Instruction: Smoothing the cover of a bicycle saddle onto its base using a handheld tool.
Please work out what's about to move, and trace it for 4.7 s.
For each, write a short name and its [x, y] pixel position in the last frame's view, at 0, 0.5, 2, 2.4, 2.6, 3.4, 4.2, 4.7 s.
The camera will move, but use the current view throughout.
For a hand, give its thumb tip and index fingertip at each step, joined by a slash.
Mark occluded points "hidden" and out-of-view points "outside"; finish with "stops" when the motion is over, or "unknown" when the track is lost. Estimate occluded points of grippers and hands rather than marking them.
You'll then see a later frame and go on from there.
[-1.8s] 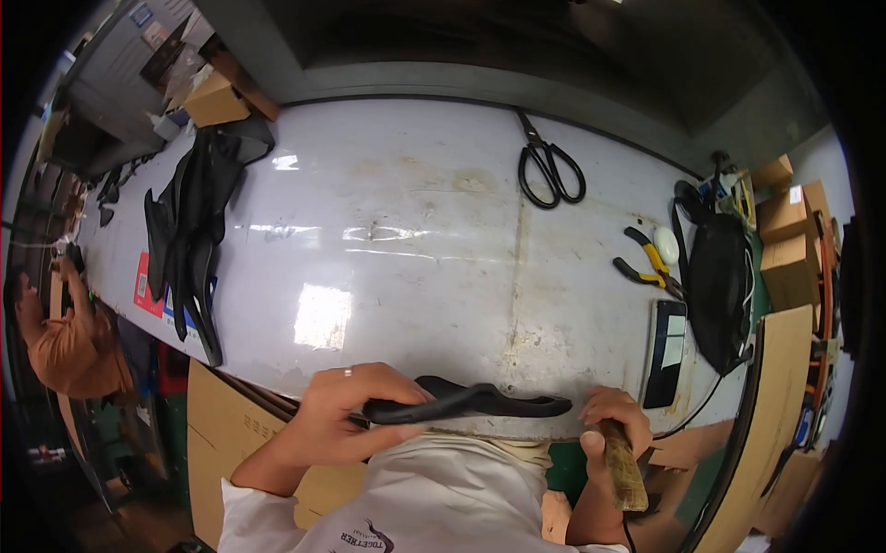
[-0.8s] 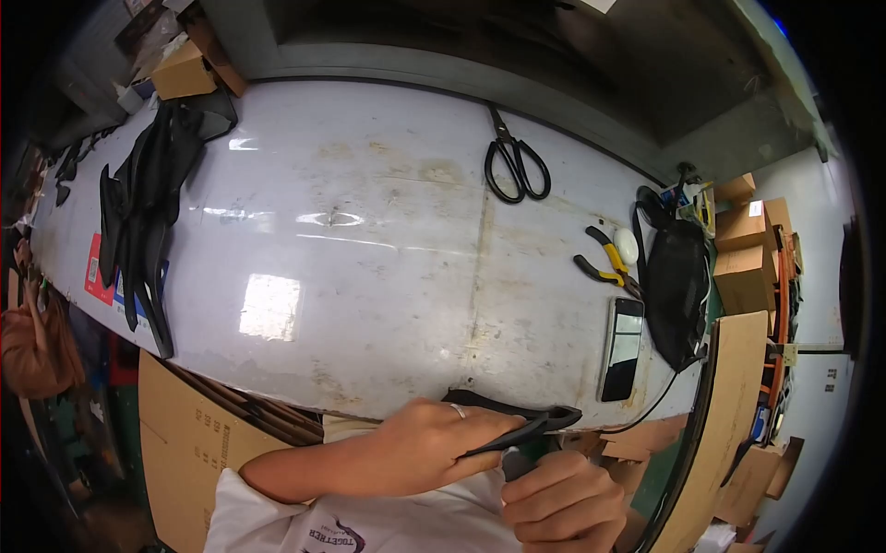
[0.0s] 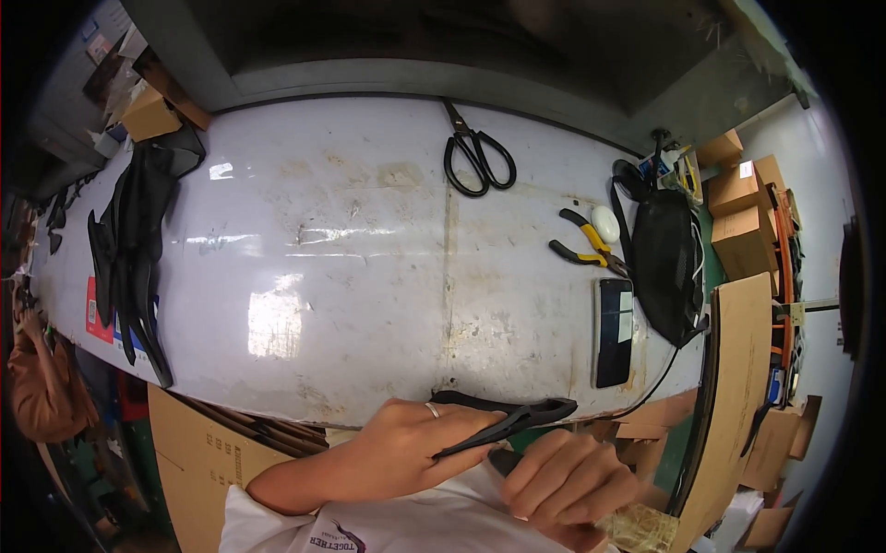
black plastic saddle-shaped piece: [504, 420] [503, 416] [434, 404] [435, 403] [439, 397] [437, 401] [433, 403] [457, 401]
scraper knife with tape-wrapped handle: [574, 498] [564, 489] [491, 499] [459, 499] [498, 469] [480, 481] [488, 474] [520, 465]
left hand: [478, 454]/[499, 416] [478, 452]/[492, 419] [415, 458]/[417, 412] [413, 457]/[423, 415] [398, 457]/[429, 407] [390, 451]/[422, 400] [391, 441]/[402, 405] [460, 411]/[432, 393]
right hand: outside/[553, 517] outside/[551, 530] outside/[486, 548] outside/[461, 545] [507, 538]/[483, 526] [478, 536]/[469, 528] [458, 498]/[462, 491] [490, 467]/[490, 464]

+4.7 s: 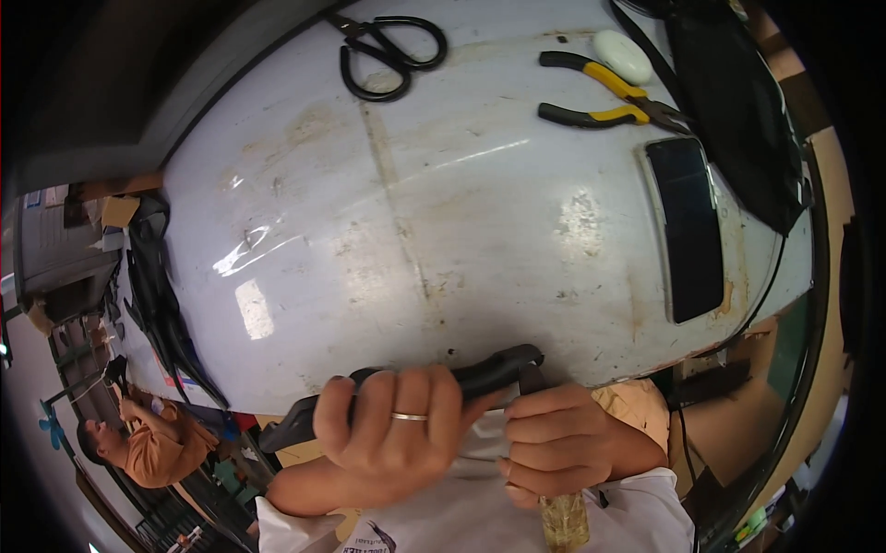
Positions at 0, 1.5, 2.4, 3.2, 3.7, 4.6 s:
black plastic saddle-shaped piece: [464, 382] [396, 444] [377, 428] [347, 438] [367, 425] [423, 391]
scraper knife with tape-wrapped handle: [554, 463] [553, 514] [461, 487] [467, 533] [558, 468] [486, 492]
left hand: [475, 390]/[421, 382] [427, 476]/[361, 459] [382, 459]/[330, 457] [357, 462]/[298, 443] [357, 449]/[308, 437] [412, 425]/[346, 439]
right hand: [511, 466]/[512, 462] [447, 485]/[446, 446] [382, 455]/[484, 367] [409, 496]/[432, 495] [465, 453]/[503, 401] [441, 545]/[449, 525]

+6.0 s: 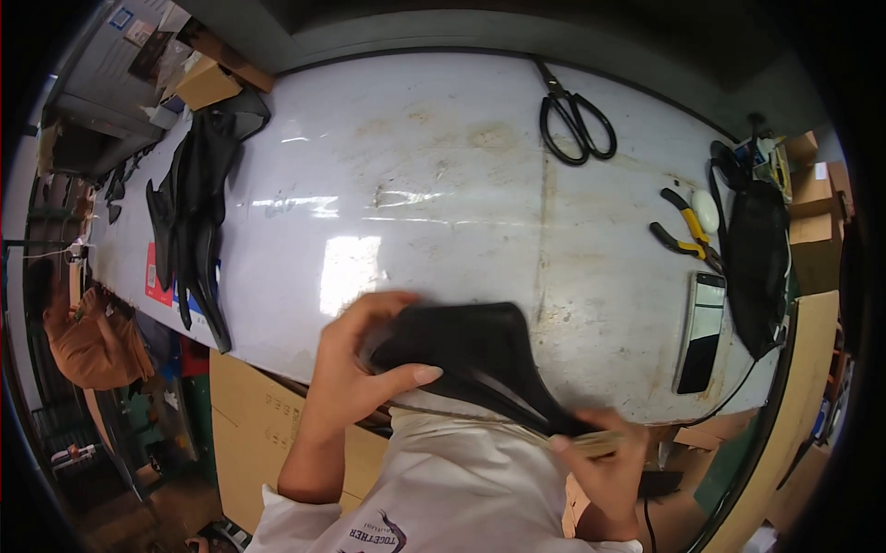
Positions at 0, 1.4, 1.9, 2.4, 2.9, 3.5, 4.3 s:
black plastic saddle-shaped piece: [471, 357] [536, 434] [539, 432] [543, 434] [534, 440] [562, 444] [558, 458]
scraper knife with tape-wrapped handle: [592, 444] [576, 486] [556, 493] [560, 501] [576, 511] [602, 512] [623, 501]
left hand: [442, 374]/[406, 314] [529, 446]/[538, 409] [526, 446]/[535, 412] [517, 442]/[528, 409] [512, 427]/[511, 414] [552, 460]/[570, 421] [546, 482]/[550, 456]
right hand: [549, 452]/[573, 421] [529, 549]/[543, 528] outside/[520, 530] outside/[538, 537] outside/[555, 537] outside/[596, 547] [567, 532]/[589, 523]

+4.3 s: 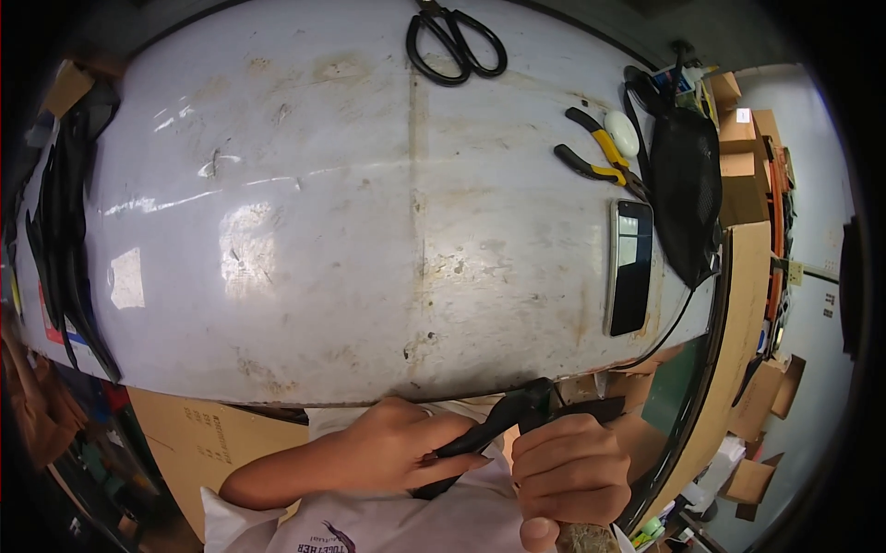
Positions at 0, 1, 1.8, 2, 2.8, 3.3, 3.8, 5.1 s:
black plastic saddle-shaped piece: [485, 431] [502, 421] [515, 439] [498, 414] [508, 399] [471, 419] [465, 405] [455, 412]
scraper knife with tape-wrapped handle: [574, 484] [512, 507] [632, 476] [633, 418] [617, 466] [616, 511] [515, 530] [562, 513]
left hand: [478, 460]/[475, 431] [473, 458]/[451, 442] [487, 472]/[507, 443] [475, 461]/[486, 416] [510, 476]/[513, 414] [477, 486]/[470, 417] [460, 467]/[468, 407] [460, 463]/[446, 410]
right hand: [514, 530]/[538, 514] outside/[492, 544] [615, 497]/[591, 427] [556, 451]/[539, 389] [528, 491]/[547, 425] outside/[616, 517] outside outside/[577, 535]

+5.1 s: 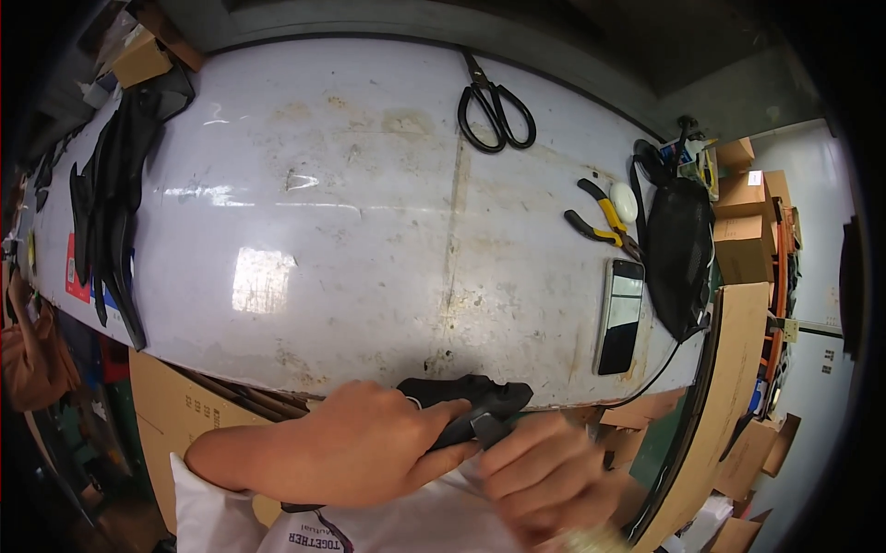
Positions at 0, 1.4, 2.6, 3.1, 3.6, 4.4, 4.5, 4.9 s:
black plastic saddle-shaped piece: [460, 412] [520, 379] [487, 414] [367, 470] [435, 418] [436, 426] stops
scraper knife with tape-wrapped handle: [543, 487] [463, 529] [587, 471] [601, 480] [474, 481] [473, 479] [472, 473] [488, 494]
left hand: [460, 454]/[451, 412] [456, 464]/[480, 402] [400, 503]/[438, 439] [369, 505]/[377, 441] [464, 424]/[469, 403] [465, 435]/[467, 417] stops
right hand: [563, 543]/[555, 509] outside [584, 526]/[582, 490] [622, 520]/[612, 480] outside/[463, 531] outside/[462, 526] outside/[464, 521] outside/[493, 535]

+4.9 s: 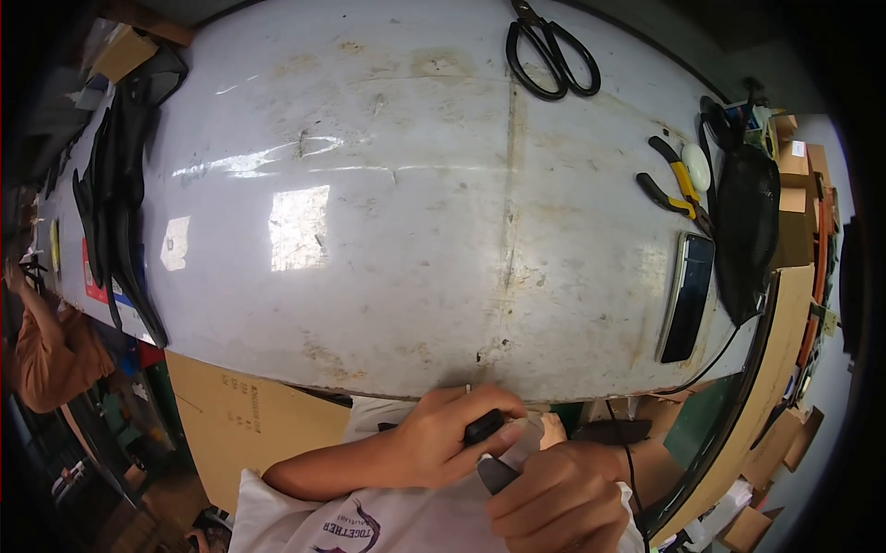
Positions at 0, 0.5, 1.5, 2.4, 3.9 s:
black plastic saddle-shaped piece: [483, 427] [480, 421] [465, 432] [433, 426] [417, 433]
scraper knife with tape-wrapped handle: [540, 514] [541, 490] [543, 486] [553, 470] [497, 483]
left hand: [516, 430]/[519, 415] [516, 424]/[521, 407] [499, 426]/[512, 404] [459, 429]/[500, 380] [430, 449]/[491, 394]
right hand: outside outside/[520, 529] outside/[537, 532] [576, 512]/[551, 491] outside/[495, 531]

